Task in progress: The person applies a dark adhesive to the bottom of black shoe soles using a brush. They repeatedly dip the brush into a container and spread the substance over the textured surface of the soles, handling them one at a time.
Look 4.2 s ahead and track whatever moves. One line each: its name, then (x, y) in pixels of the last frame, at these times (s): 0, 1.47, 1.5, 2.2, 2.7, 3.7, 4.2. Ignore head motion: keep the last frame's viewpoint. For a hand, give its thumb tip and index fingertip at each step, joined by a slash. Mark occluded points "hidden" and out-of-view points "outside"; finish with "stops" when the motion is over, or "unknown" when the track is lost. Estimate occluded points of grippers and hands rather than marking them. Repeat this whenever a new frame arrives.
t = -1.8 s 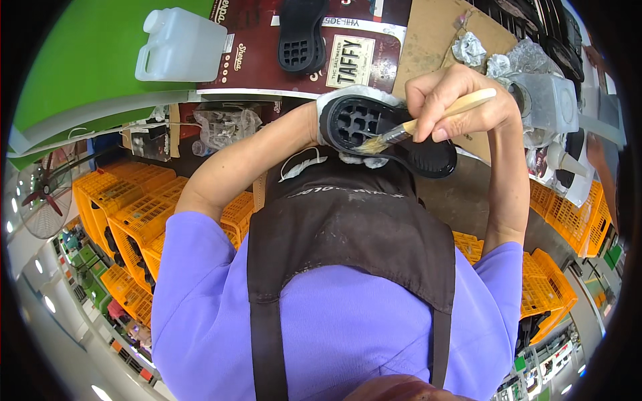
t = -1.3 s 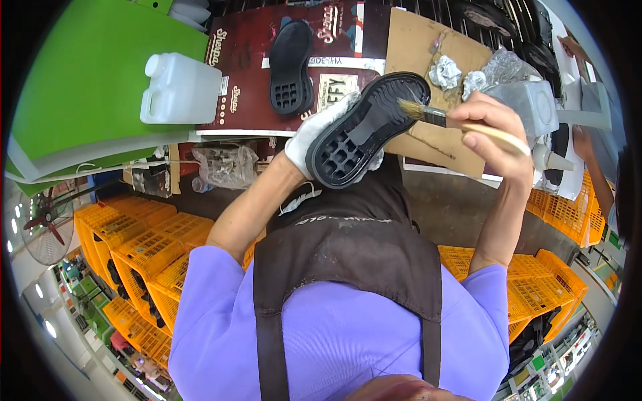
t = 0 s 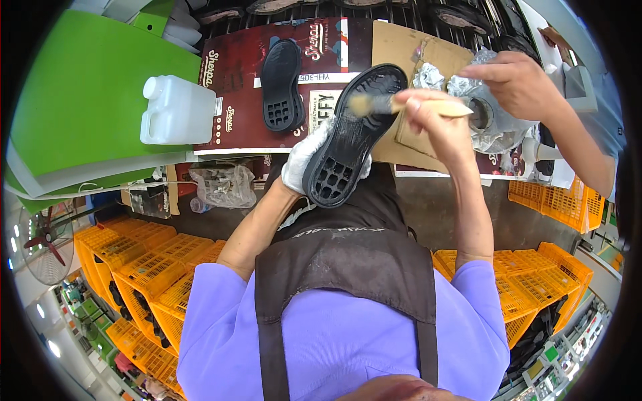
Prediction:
wooden-handled brush: (409, 105) (385, 181) (385, 181) (414, 141) (436, 129) (507, 196) (513, 216)
black shoe sole: (354, 135) (348, 113) (347, 113) (349, 90) (390, 75) (506, 11) (516, 23)
left hand: (324, 119)/(366, 131) (308, 109)/(346, 106) (309, 109)/(345, 107) (318, 94)/(354, 91) (351, 65)/(389, 74) (525, 2)/outside outside/(536, 30)
right hand: (408, 104)/(400, 102) (380, 190)/(376, 180) (380, 189)/(375, 180) (404, 144)/(403, 135) (429, 133)/(427, 121) (515, 207)/(508, 191) (520, 228)/(514, 213)

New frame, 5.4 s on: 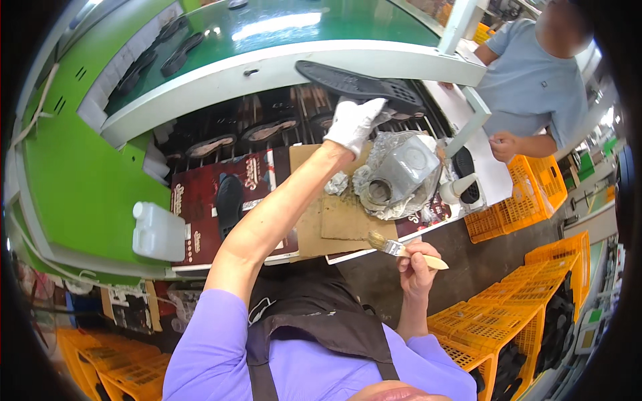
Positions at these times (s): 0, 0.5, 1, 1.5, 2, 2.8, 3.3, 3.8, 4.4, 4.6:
wooden-handled brush: (407, 252) (404, 250) (403, 243) (398, 223) (395, 190) (406, 200) (408, 202) (400, 209) stops
black shoe sole: (359, 86) (355, 99) (473, 55) (473, 55) (473, 55) (473, 55) (473, 55) hidden hidden hidden
black shoe sole: (229, 204) (229, 204) (229, 204) (230, 204) (229, 209) (266, 209) (284, 211) (289, 211) stops
left hand: (382, 99)/(384, 92) (363, 104)/(371, 100) (380, 77)/(378, 59) (246, 201)/(229, 194) (228, 211)/(226, 219) (247, 207)/(279, 203) (264, 210)/(296, 207) (267, 213)/(295, 209) stops
right hand: (416, 256)/(408, 249) (414, 254)/(406, 246) (415, 245)/(406, 239) (402, 226)/(398, 219) (388, 186)/(390, 187) (393, 193)/(395, 198) (397, 196)/(399, 198) (395, 214)/(393, 207) (388, 215)/(388, 207) (396, 209)/(395, 203)

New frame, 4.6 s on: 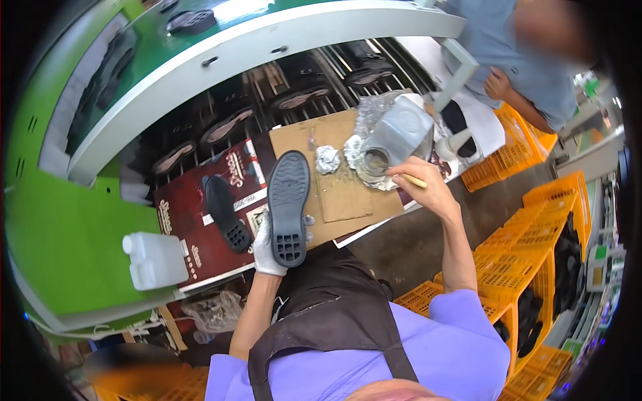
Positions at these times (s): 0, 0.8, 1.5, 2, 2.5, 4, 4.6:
wooden-handled brush: (401, 175) (398, 170) (399, 179) (409, 181) (356, 216) (319, 231) (316, 231)
black shoe sole: (288, 208) (287, 219) (296, 212) (248, 219) (258, 224) (268, 229) (271, 223)
left hand: (264, 215)/(292, 203) (288, 236)/(280, 204) (289, 224)/(279, 196) (301, 214)/(272, 184) (315, 221)/(285, 184) (315, 228)/(284, 194) (312, 232)/(285, 195)
right hand: (397, 179)/(395, 172) (387, 168)/(388, 170) (388, 175)/(388, 176) (399, 179)/(399, 177) (351, 226)/(356, 210) (305, 235)/(313, 221) (304, 235)/(310, 222)

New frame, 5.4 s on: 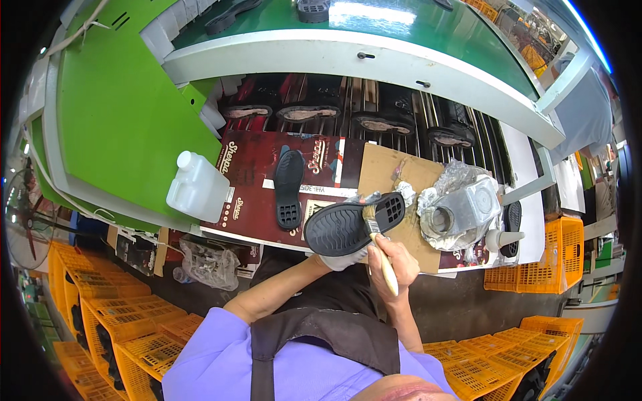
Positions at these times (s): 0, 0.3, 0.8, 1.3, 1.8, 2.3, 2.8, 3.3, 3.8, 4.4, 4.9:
wooden-handled brush: (380, 248) (379, 247) (377, 251) (379, 257) (377, 252) (371, 248) (362, 252) (358, 256) (357, 254) (366, 244) (378, 229)
black shoe sole: (353, 224) (353, 223) (347, 224) (347, 226) (346, 224) (346, 221) (350, 225) (354, 231) (360, 233) (356, 248) (357, 254)
left hand: (372, 250)/(364, 204) (371, 250)/(362, 203) (371, 250)/(361, 201) (377, 252)/(366, 200) (378, 247)/(364, 195) (368, 231)/(357, 195) (366, 234)/(367, 205) (361, 235)/(370, 211) (372, 267)/(370, 260) (364, 280)/(378, 265) (353, 287)/(370, 266)
right hand: (371, 245)/(379, 238) (368, 245)/(380, 238) (369, 246)/(378, 238) (370, 253)/(380, 242) (369, 248)/(379, 238) (361, 242)/(372, 234) (354, 247)/(360, 236) (345, 255)/(355, 245) (346, 257)/(353, 246) (357, 248)/(362, 238) (371, 232)/(371, 220)

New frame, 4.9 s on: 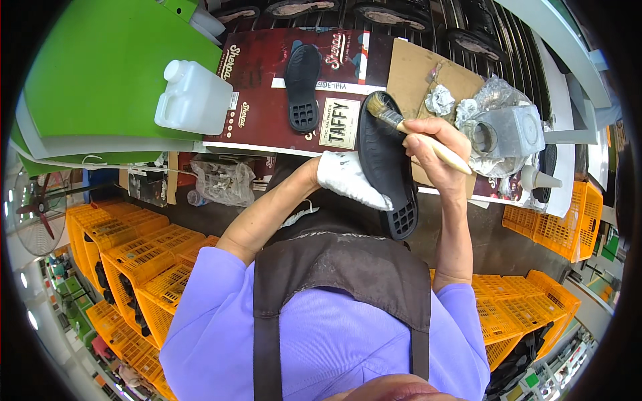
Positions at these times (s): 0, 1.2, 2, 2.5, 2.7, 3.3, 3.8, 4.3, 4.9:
wooden-handled brush: (417, 135) (395, 169) (405, 148) (415, 115) (417, 114) (402, 127) (387, 144) (377, 157) (366, 167)
black shoe sole: (387, 165) (377, 135) (381, 154) (376, 150) (372, 143) (353, 141) (349, 133) (347, 125) (345, 121)
left hand: (381, 206)/(401, 181) (397, 159)/(404, 121) (388, 201)/(398, 182) (365, 184)/(381, 165) (364, 153)/(385, 169) (315, 115)/(368, 134) (294, 102)/(367, 119) (296, 97)/(363, 107) (295, 102)/(356, 103)
right hand: (408, 138)/(409, 124) (382, 168)/(394, 155) (392, 153)/(397, 139) (406, 124)/(408, 111) (406, 117)/(409, 104) (391, 131)/(391, 117) (376, 150)/(373, 136) (366, 162)/(365, 148) (353, 176)/(354, 159)

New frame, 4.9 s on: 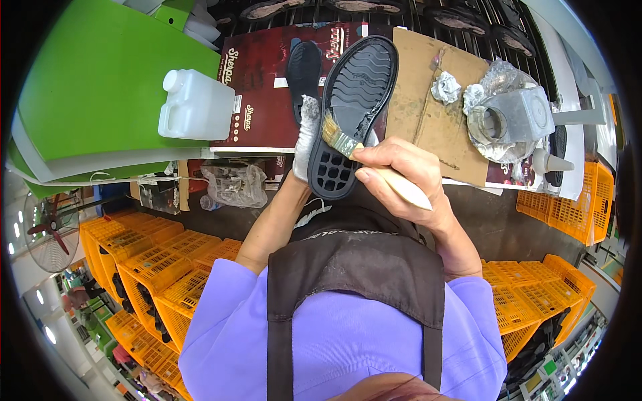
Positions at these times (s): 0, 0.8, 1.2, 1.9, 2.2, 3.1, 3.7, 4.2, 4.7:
wooden-handled brush: (375, 163) (378, 161) (368, 179) (366, 180) (363, 180) (361, 162) (390, 160) (447, 152) (417, 189)
black shoe sole: (351, 116) (346, 115) (344, 112) (345, 124) (350, 137) (361, 165) (363, 168) (339, 143) (325, 131)
left hand: (298, 101)/(361, 96) (302, 93)/(358, 80) (299, 94)/(357, 85) (310, 94)/(357, 91) (328, 99)/(368, 106) (357, 142)/(375, 152) (359, 124)/(381, 153) (308, 114)/(353, 134) (290, 105)/(340, 129)
right hand: (363, 173)/(363, 156) (367, 167)/(365, 152) (358, 188)/(356, 173) (359, 191)/(353, 175) (364, 194)/(353, 179) (372, 179)/(352, 176) (401, 174)/(385, 172) (462, 177)/(449, 163) (423, 215)/(412, 199)

